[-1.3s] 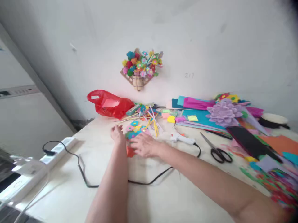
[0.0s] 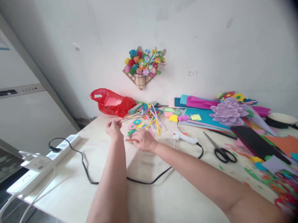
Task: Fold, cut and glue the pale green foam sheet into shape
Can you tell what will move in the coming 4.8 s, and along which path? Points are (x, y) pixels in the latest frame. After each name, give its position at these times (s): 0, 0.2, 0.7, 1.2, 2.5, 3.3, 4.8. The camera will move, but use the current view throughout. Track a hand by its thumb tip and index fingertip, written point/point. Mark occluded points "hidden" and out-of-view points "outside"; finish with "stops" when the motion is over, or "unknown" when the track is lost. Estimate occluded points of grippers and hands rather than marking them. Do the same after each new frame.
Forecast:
orange foam flower: (132, 141) (135, 130) (137, 140) (137, 140) (137, 140) (137, 140) hidden
white hot glue gun: (181, 136) (181, 136) (181, 136) hidden (181, 134) (178, 131) (171, 133)
left hand: (116, 121)/(114, 122) (116, 120)/(115, 120) (131, 119)/(130, 121) (142, 121)/(140, 122) (180, 137)/(171, 134) (179, 136)/(172, 130) (156, 132)/(155, 128)
right hand: (133, 141)/(132, 142) (139, 127)/(138, 130) (148, 129)/(146, 130) (163, 125)/(162, 128) (186, 142)/(186, 138) (183, 136)/(184, 132) (184, 140)/(180, 138)

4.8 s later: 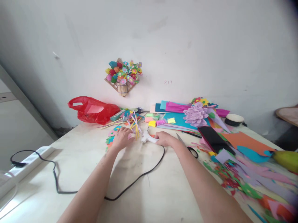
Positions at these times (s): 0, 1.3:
left hand: (133, 138)/(133, 134) (118, 146)/(116, 131)

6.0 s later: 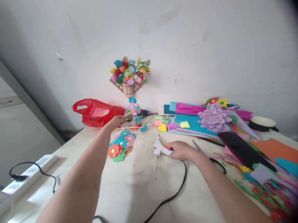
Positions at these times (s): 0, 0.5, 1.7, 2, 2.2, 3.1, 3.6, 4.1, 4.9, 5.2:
white hot glue gun: (160, 148) (159, 149) (159, 148) (159, 148) (155, 145) (147, 147) (140, 143) stops
bunch of paper flower stems: (131, 111) (127, 118) (129, 123) stops
large black-handled scissors: (210, 159) (210, 159) (210, 159) (210, 159) (210, 159) (210, 159) (214, 163) (233, 164) (227, 161) (231, 162)
left hand: (127, 119)/(126, 120) (121, 126)/(119, 123) (131, 129)/(129, 127) (133, 126)/(128, 125) (133, 128)/(129, 125) (156, 124)/(155, 126) (172, 138)/(173, 139) (158, 142)/(159, 144) (165, 140)/(166, 139) (167, 139)/(168, 140)
right hand: (171, 156)/(169, 153) (171, 155)/(169, 153) (170, 155)/(169, 152) (169, 153)/(169, 152) (165, 151)/(164, 148) (152, 146)/(153, 146) (182, 147)/(183, 143) (198, 149)/(198, 143) (195, 161)/(192, 148) (191, 151)/(191, 142)

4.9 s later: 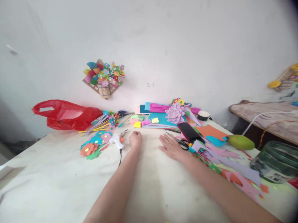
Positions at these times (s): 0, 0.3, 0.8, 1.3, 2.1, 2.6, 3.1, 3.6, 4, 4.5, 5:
left hand: (139, 134)/(140, 134) (140, 133)/(141, 134) (141, 132)/(141, 136) (142, 131)/(141, 136) (145, 130)/(148, 132) (146, 130)/(150, 133) (147, 130)/(149, 133) (143, 128)/(144, 130) (146, 130)/(143, 134) (146, 129)/(145, 132) (145, 129)/(146, 132)
right hand: (159, 146)/(159, 138) (157, 140)/(159, 133) (153, 140)/(154, 134) (149, 139)/(151, 134) (146, 131)/(147, 133) (148, 131)/(150, 136) (149, 131)/(150, 134) (147, 133)/(149, 136) (149, 133)/(153, 134) (158, 130)/(157, 129) (159, 126)/(159, 126)

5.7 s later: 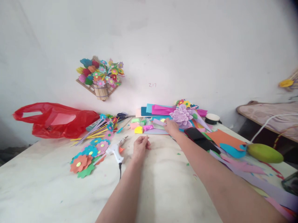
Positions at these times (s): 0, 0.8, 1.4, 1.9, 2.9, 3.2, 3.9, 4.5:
small magenta paper piece: (148, 128) (148, 128) (148, 128) (147, 124) (146, 118) stops
right hand: (165, 125)/(165, 122) (167, 126)/(164, 126) (157, 128)/(152, 123) unknown

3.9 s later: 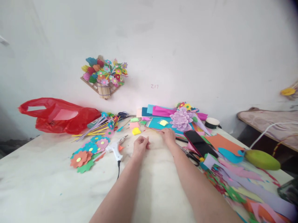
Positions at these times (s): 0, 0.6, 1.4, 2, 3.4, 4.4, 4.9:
left hand: (150, 137)/(147, 142) (150, 137)/(149, 142) (152, 136)/(152, 132) (156, 138)/(154, 134) (156, 137)/(155, 133) (153, 137)/(151, 130) (153, 138)/(153, 128)

